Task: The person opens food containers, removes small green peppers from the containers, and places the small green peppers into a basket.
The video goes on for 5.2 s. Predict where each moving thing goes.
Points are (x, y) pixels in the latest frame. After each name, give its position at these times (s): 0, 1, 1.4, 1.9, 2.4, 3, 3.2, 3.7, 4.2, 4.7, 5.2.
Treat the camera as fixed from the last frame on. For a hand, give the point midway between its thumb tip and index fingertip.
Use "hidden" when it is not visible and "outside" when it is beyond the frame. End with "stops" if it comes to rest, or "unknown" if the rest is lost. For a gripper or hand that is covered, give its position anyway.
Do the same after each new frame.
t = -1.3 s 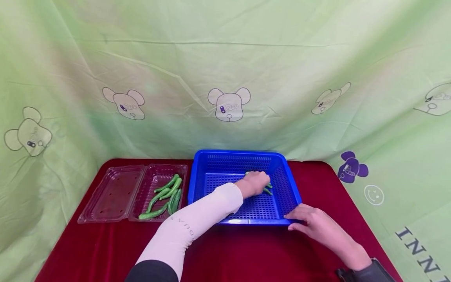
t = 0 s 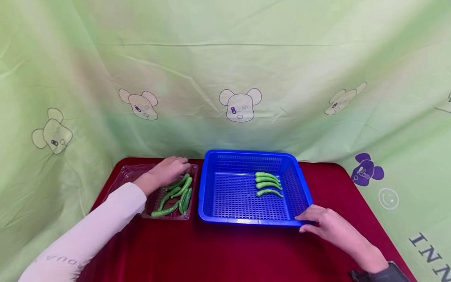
small green pepper: (178, 183) (180, 180) (181, 177) (181, 179) (179, 179) (208, 157) (231, 157) (272, 176) (279, 197) (276, 202) (272, 202)
left hand: (188, 172) (188, 181) (187, 177) (185, 182) (181, 182) (205, 152) (226, 155) (269, 180) (278, 197) (275, 202) (235, 171)

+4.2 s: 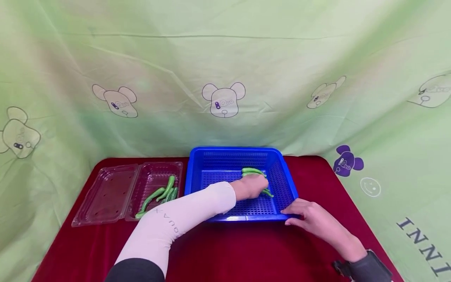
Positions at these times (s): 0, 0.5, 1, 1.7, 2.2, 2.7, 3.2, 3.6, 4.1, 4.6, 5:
small green pepper: (169, 187) (169, 187) (169, 187) (169, 187) (172, 180) (173, 174) (178, 157) (199, 149) (233, 150) (238, 166) (239, 171)
left hand: (265, 192) (262, 196) (221, 167) (174, 176) (174, 184) (173, 178) (179, 162) (203, 153) (234, 155) (240, 166) (241, 170)

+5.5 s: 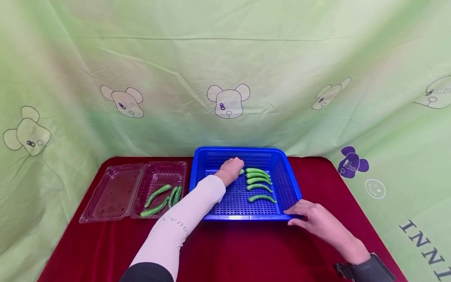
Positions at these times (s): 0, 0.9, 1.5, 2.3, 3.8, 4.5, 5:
small green pepper: (240, 172) (235, 172) (230, 172) stops
small green pepper: (156, 193) (156, 193) (156, 193) (165, 191) (232, 157) (240, 174) (241, 178)
left hand: (243, 171) (244, 171) (189, 159) (164, 192) (230, 156) (244, 174) (243, 175)

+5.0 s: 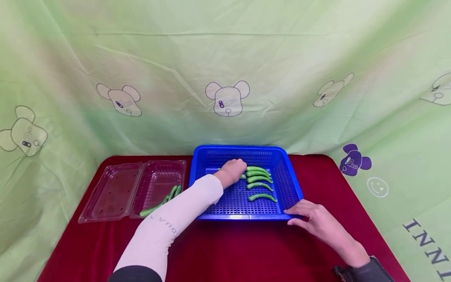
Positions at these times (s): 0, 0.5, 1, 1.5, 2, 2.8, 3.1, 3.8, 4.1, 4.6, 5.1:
small green pepper: (241, 177) (232, 177) stops
small green pepper: (172, 193) (172, 193) (172, 193) (172, 191) (171, 183) (213, 160) (233, 164) (242, 181) (242, 182) (232, 183) (232, 183)
left hand: (244, 173) (204, 158) (171, 191) (174, 194) (172, 181) (215, 159) (232, 162) (246, 180) (246, 179) (224, 159) (172, 181)

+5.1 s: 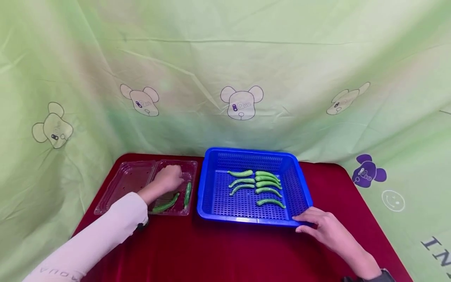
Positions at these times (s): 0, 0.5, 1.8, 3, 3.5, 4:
small green pepper: (187, 193) (187, 196) (238, 160) (251, 191) (241, 192) (241, 192)
left hand: (183, 180) (189, 193) (236, 163) (254, 189) (216, 173) (175, 194)

